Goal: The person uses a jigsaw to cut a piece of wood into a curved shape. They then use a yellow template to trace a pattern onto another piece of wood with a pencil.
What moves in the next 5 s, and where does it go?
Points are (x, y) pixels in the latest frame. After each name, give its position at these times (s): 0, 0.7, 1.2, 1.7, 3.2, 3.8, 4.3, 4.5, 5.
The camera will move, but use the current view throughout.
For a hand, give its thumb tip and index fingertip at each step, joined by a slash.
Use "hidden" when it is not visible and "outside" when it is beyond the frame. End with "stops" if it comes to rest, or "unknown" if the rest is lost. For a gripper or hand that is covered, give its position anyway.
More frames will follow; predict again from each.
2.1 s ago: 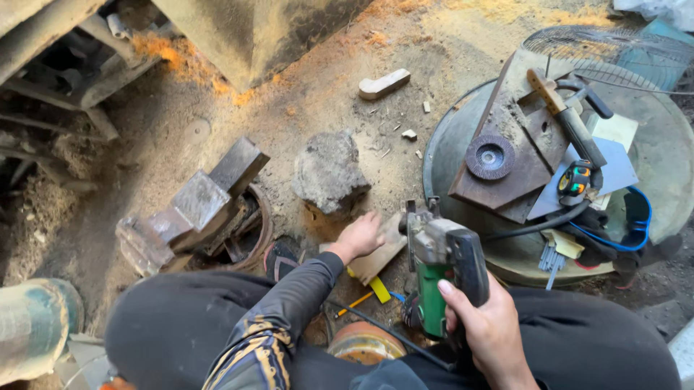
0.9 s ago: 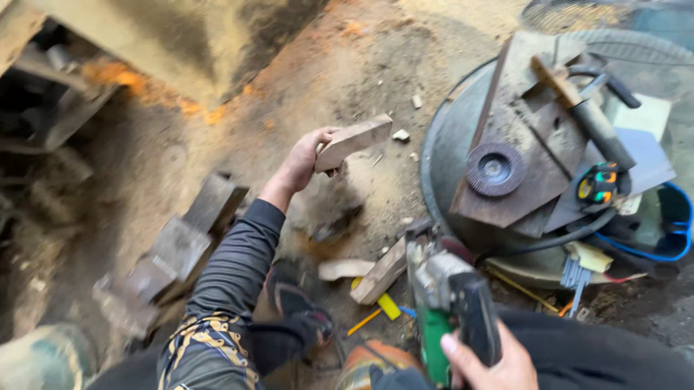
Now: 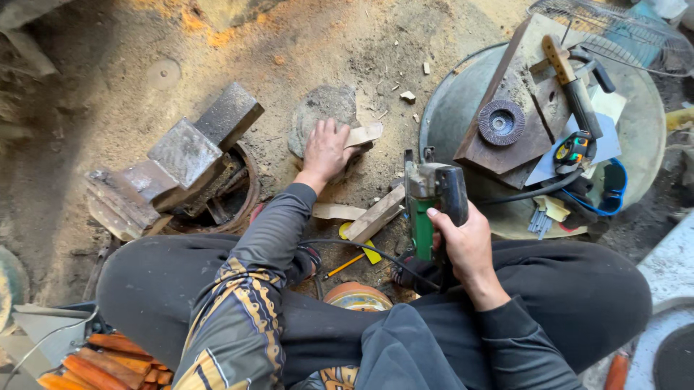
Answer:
green and black jigsaw: (432, 200) (407, 165) (407, 154) (403, 147) (403, 159) (406, 152) (404, 148) stops
curved wooden handle blank: (358, 136) (378, 138) (382, 140) (385, 146) hidden hidden hidden hidden hidden
left hand: (354, 151)/(345, 132) (356, 139)/(356, 132) (365, 141)/(368, 127) (366, 142)/(371, 132) stops
right hand: (430, 212)/(434, 211) (409, 179)/(414, 180) (409, 170)/(414, 167) (409, 156)/(413, 159) (412, 165)/(415, 168) (412, 160)/(417, 164) (410, 158)/(415, 162) stops

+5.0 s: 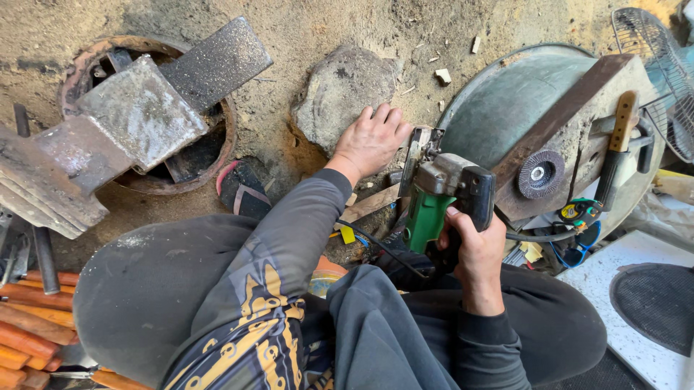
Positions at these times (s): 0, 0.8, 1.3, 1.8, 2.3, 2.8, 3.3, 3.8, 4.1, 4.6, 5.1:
right hand: (453, 210)/(451, 213) (456, 207)/(454, 211) (453, 209)/(451, 213) (452, 209)/(452, 214) (452, 208)/(453, 213) (453, 205)/(453, 213) (454, 204)/(454, 211) (454, 202)/(454, 211) (455, 198)/(455, 206) stops

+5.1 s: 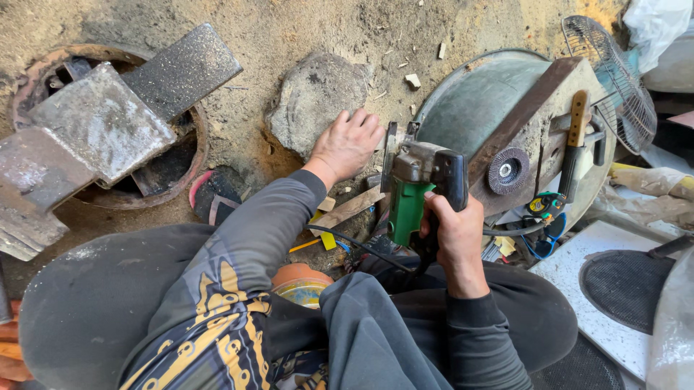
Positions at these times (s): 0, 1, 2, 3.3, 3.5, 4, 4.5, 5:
green and black jigsaw: (422, 180) (423, 179) (423, 176) (421, 170) (421, 168) (431, 148) (489, 190) (496, 267)
curved wooden handle blank: hidden hidden hidden hidden hidden hidden (351, 103) (360, 209)
left hand: (364, 142)/(372, 132) (367, 144)/(373, 133) (364, 143)/(370, 133) (363, 137)/(367, 131) (362, 136)/(366, 128) (363, 138)/(369, 128) (357, 85)/(365, 78) (355, 190)/(386, 176)
right hand: (429, 194)/(430, 200) (431, 191)/(431, 199) (431, 189)/(432, 196) (430, 184)/(431, 192) (428, 182)/(429, 189) (441, 166)/(439, 170) (495, 202)/(492, 202) (502, 274)/(496, 269)

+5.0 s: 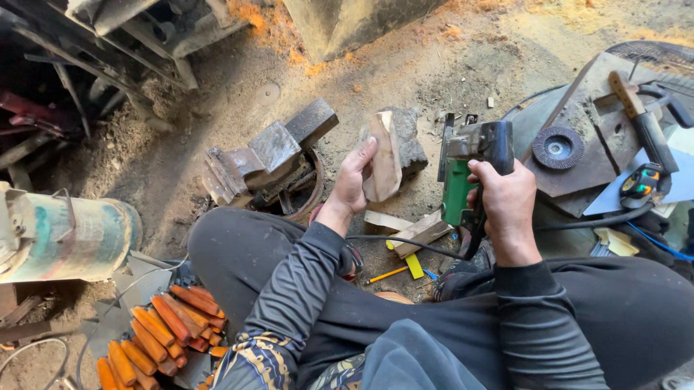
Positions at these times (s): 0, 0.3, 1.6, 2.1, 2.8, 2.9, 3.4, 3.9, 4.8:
green and black jigsaw: (471, 160) (471, 170) (465, 180) stops
curved wooden handle blank: (381, 157) (391, 167) (383, 151) (390, 157) (377, 140) (374, 137) (373, 139) (365, 151) (357, 160)
left hand: (369, 138)/(389, 136) (375, 147)/(402, 154) (356, 128)/(394, 119) (365, 135)/(404, 137) (357, 126)/(369, 117) (352, 123)/(374, 118) (347, 129)/(367, 117) (340, 121)/(380, 120) (349, 126)/(381, 140)
right hand: (474, 161)/(477, 166) (475, 171)/(478, 177) (465, 178)/(468, 183) (464, 178)/(468, 184) (459, 180)/(463, 185) stops

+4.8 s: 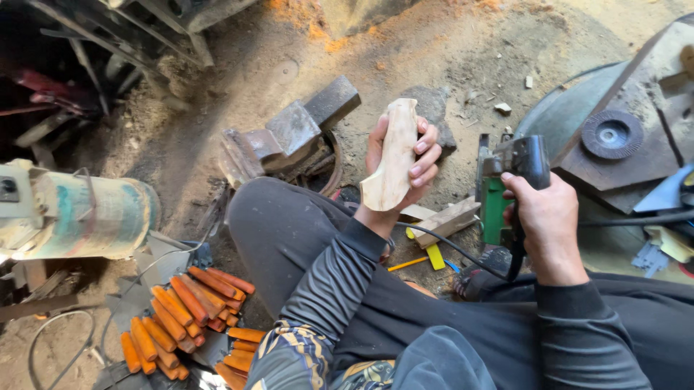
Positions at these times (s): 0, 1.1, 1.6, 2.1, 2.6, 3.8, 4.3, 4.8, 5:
green and black jigsaw: (507, 177) (539, 165) (557, 187) (576, 167) (579, 139) hidden (299, 385) outside hidden
curved wooden handle blank: (395, 155) (490, 154) (490, 154) (490, 154) (490, 154) (186, 261) (263, 344) (242, 346) hidden
second curved wooden handle blank: (419, 212) (419, 212) (419, 212) (419, 212) (444, 188) (179, 313) (249, 359) (232, 371) (232, 371)
jagged wooden board: (446, 221) (453, 228) (422, 160) (404, 147) stops
left hand: (385, 118)/(420, 133) (441, 241)/(436, 225) (421, 164)/(417, 165) (431, 185)/(428, 181) (439, 214)/(434, 206) (204, 265)/(196, 230) (264, 339)/(260, 338) (174, 339)/(169, 330) (152, 288)/(151, 276)
right hand: (505, 176)/(511, 182) (528, 185)/(532, 191) (536, 188)/(540, 190) (573, 188)/(575, 193) (617, 194)/(615, 187) unknown

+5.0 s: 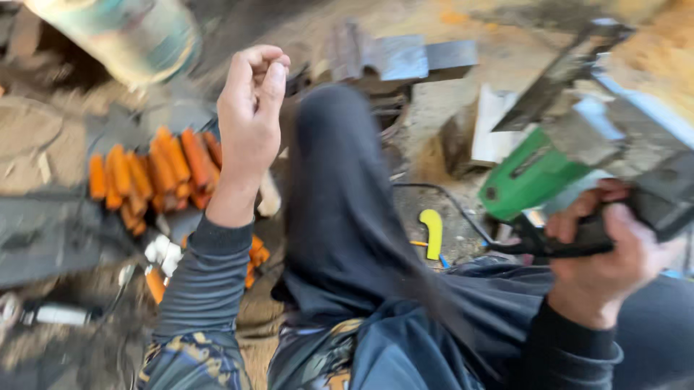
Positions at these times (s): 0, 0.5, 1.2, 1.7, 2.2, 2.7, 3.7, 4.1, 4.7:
green and black jigsaw: hidden outside outside outside outside outside (665, 129) stops
jagged wooden board: (494, 125) (494, 125) (562, 137) (604, 127) (588, 112) (521, 96) (532, 116) (509, 101) (509, 116)
yellow curved template: (433, 231) (433, 231) (433, 231) (433, 231) (433, 231) (433, 231) (433, 231) (433, 231) (504, 213)
orange pencil: (419, 244) (419, 244) (419, 244) (419, 244) (419, 244) (419, 244) (419, 244) (482, 217) (527, 208)
left hand: (284, 69)/(283, 59) (524, 136)/(501, 133) (557, 138)/(553, 133) (598, 135)/(592, 132) (624, 120)/(620, 104) (569, 74)/(565, 69) (563, 105)/(551, 94) (512, 86)/(524, 81) (504, 91)/(518, 87)
right hand: (621, 213)/(609, 196) outside (645, 234)/(643, 241) (647, 234)/(644, 239) (640, 214)/(646, 216) (641, 161)/(641, 160) (454, 248)/(456, 240) (485, 226)/(494, 221) (508, 222)/(520, 217)

